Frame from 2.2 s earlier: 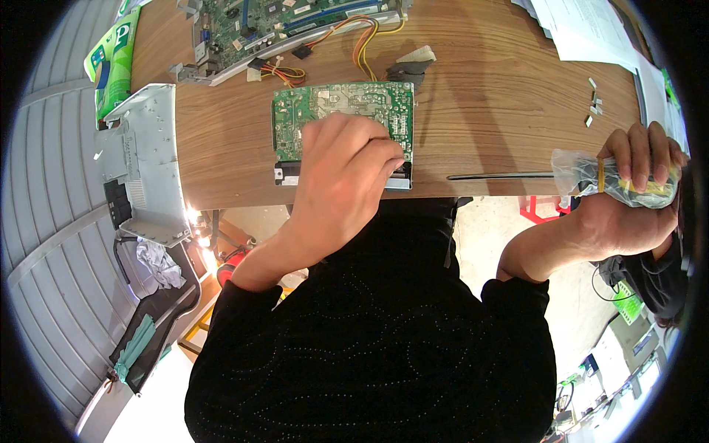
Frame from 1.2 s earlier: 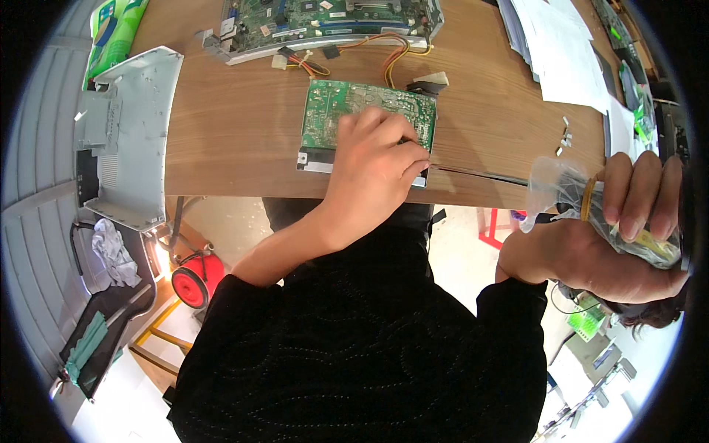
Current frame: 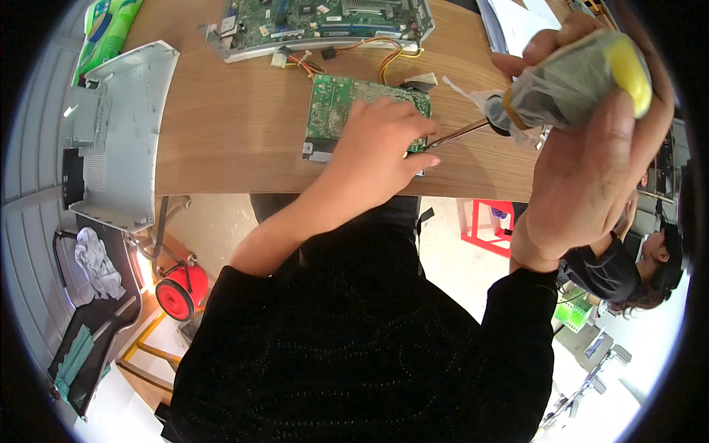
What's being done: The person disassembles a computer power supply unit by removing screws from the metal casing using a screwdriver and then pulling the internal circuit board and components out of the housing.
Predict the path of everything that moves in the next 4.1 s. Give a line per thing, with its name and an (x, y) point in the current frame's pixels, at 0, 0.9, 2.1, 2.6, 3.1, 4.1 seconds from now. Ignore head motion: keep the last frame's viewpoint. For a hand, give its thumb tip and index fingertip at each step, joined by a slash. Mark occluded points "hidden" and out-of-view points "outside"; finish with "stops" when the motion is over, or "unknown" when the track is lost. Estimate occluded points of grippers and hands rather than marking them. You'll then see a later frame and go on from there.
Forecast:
power supply unit with green circuit board: (368, 124) (379, 134) (379, 142) (378, 140) (377, 139) (387, 136)
plastic-wrapped yellow screwdriver: (543, 97) (528, 97) (569, 127) (567, 124) (563, 119) (556, 116)
left hand: (430, 155)/(429, 135) (460, 151)/(429, 132) (450, 144)/(452, 136) (446, 138)/(447, 129) (448, 143)/(446, 132) (456, 148)/(454, 139)
right hand: (640, 121)/(611, 66) (529, 140)/(556, 80) (609, 137)/(599, 87) unknown

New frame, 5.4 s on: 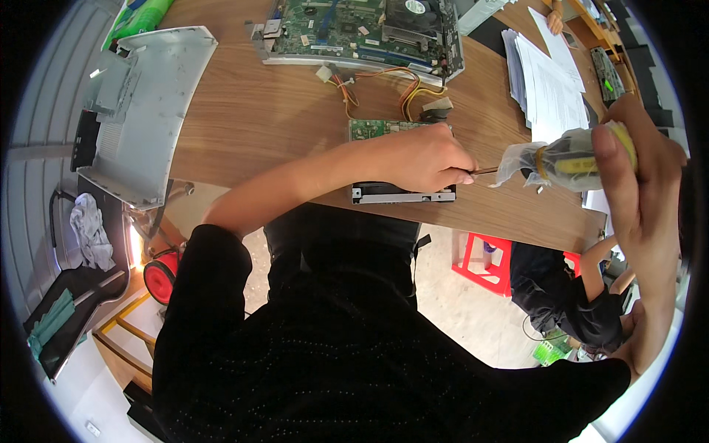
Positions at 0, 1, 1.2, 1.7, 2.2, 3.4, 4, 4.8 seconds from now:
power supply unit with green circuit board: (401, 161) (402, 160) (403, 161) (404, 162) (403, 162) (403, 161) (404, 162) (400, 144)
plastic-wrapped yellow screwdriver: (554, 163) (563, 169) (565, 168) (561, 174) (559, 182) (558, 169) (594, 167) (468, 207)
left hand: (466, 185)/(465, 182) (463, 179)/(465, 178) (462, 179)/(466, 179) (467, 177)/(468, 178) (466, 180)/(467, 182) (467, 179)/(467, 182) (438, 137)/(452, 115) (356, 186)/(336, 127)
right hand: (595, 161)/(597, 127) (572, 151)/(605, 130) (589, 193)/(603, 120) (584, 181)/(609, 118) (594, 207)/(593, 150) (590, 197)/(599, 131) (640, 197)/(641, 151) (443, 199)/(435, 161)

